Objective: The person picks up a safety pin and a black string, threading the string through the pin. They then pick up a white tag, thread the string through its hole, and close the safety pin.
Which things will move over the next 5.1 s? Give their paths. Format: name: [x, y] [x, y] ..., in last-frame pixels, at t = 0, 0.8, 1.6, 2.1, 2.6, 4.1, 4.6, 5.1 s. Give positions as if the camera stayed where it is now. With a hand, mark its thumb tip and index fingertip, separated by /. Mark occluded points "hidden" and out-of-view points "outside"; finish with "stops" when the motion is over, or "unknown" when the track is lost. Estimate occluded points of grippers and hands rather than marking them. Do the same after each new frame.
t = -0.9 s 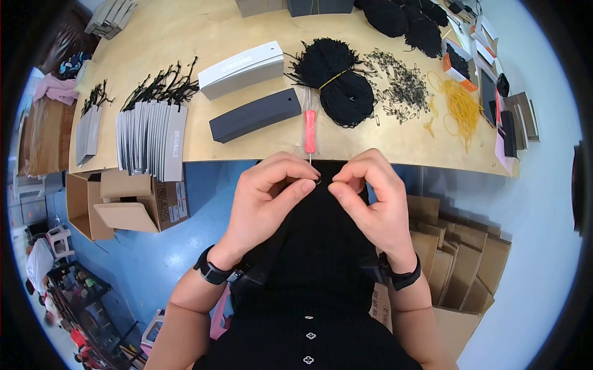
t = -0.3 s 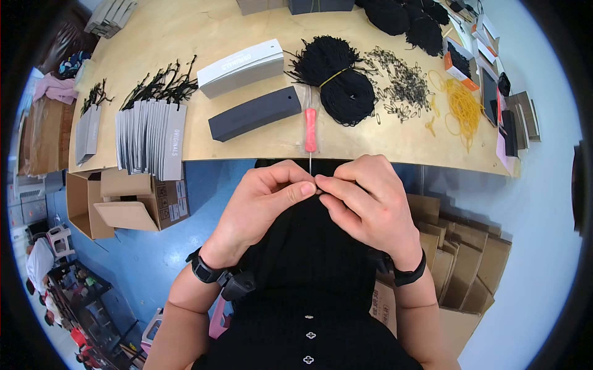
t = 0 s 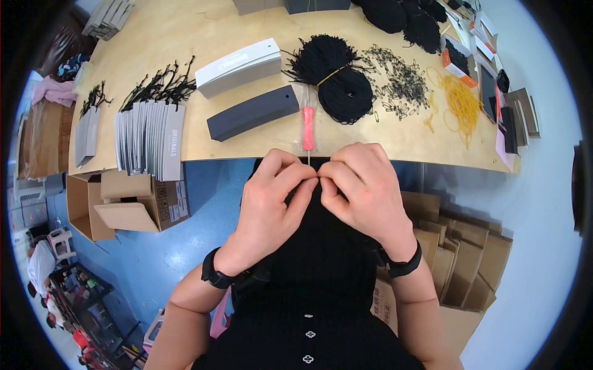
black string: [318, 177] [327, 177] [313, 176] [321, 181] [321, 188] [318, 182] [307, 195] [288, 223]
white paper tag: [238, 58] [238, 58] [238, 58] [240, 53] [258, 102] [291, 170] [280, 204] [272, 220]
left hand: [313, 181]/[310, 174] [308, 181]/[315, 176] [301, 179]/[307, 170] [251, 58]/[245, 42] [268, 111]/[262, 90] [294, 180]/[295, 158] [290, 208]/[297, 197] [280, 226]/[285, 215]
right hand: [327, 184]/[324, 173] [338, 182]/[345, 178] [316, 188]/[315, 167] [333, 190]/[335, 188] [332, 199]/[334, 195] [327, 187]/[330, 187] [314, 206]/[314, 202] [321, 203]/[317, 182]

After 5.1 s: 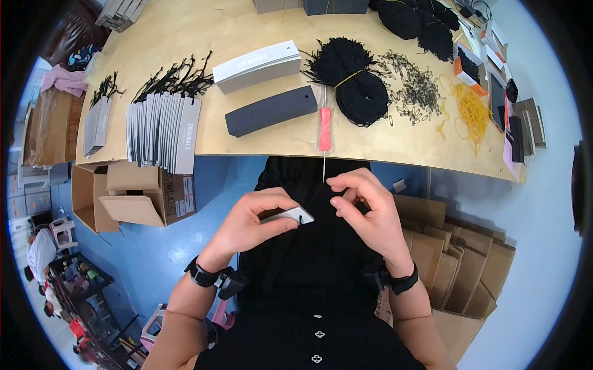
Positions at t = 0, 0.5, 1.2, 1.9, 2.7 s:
black string: [301, 221] [299, 211] [300, 215] [308, 212] [349, 200]
left hand: [293, 224]/[299, 213] [298, 214]/[303, 202] [299, 217]/[306, 207] [303, 214]/[309, 205] [292, 224]/[309, 195]
right hand: [335, 203]/[333, 182] [332, 186]/[330, 174] [328, 199]/[327, 190] [321, 221]/[322, 215] [383, 190]/[379, 195]

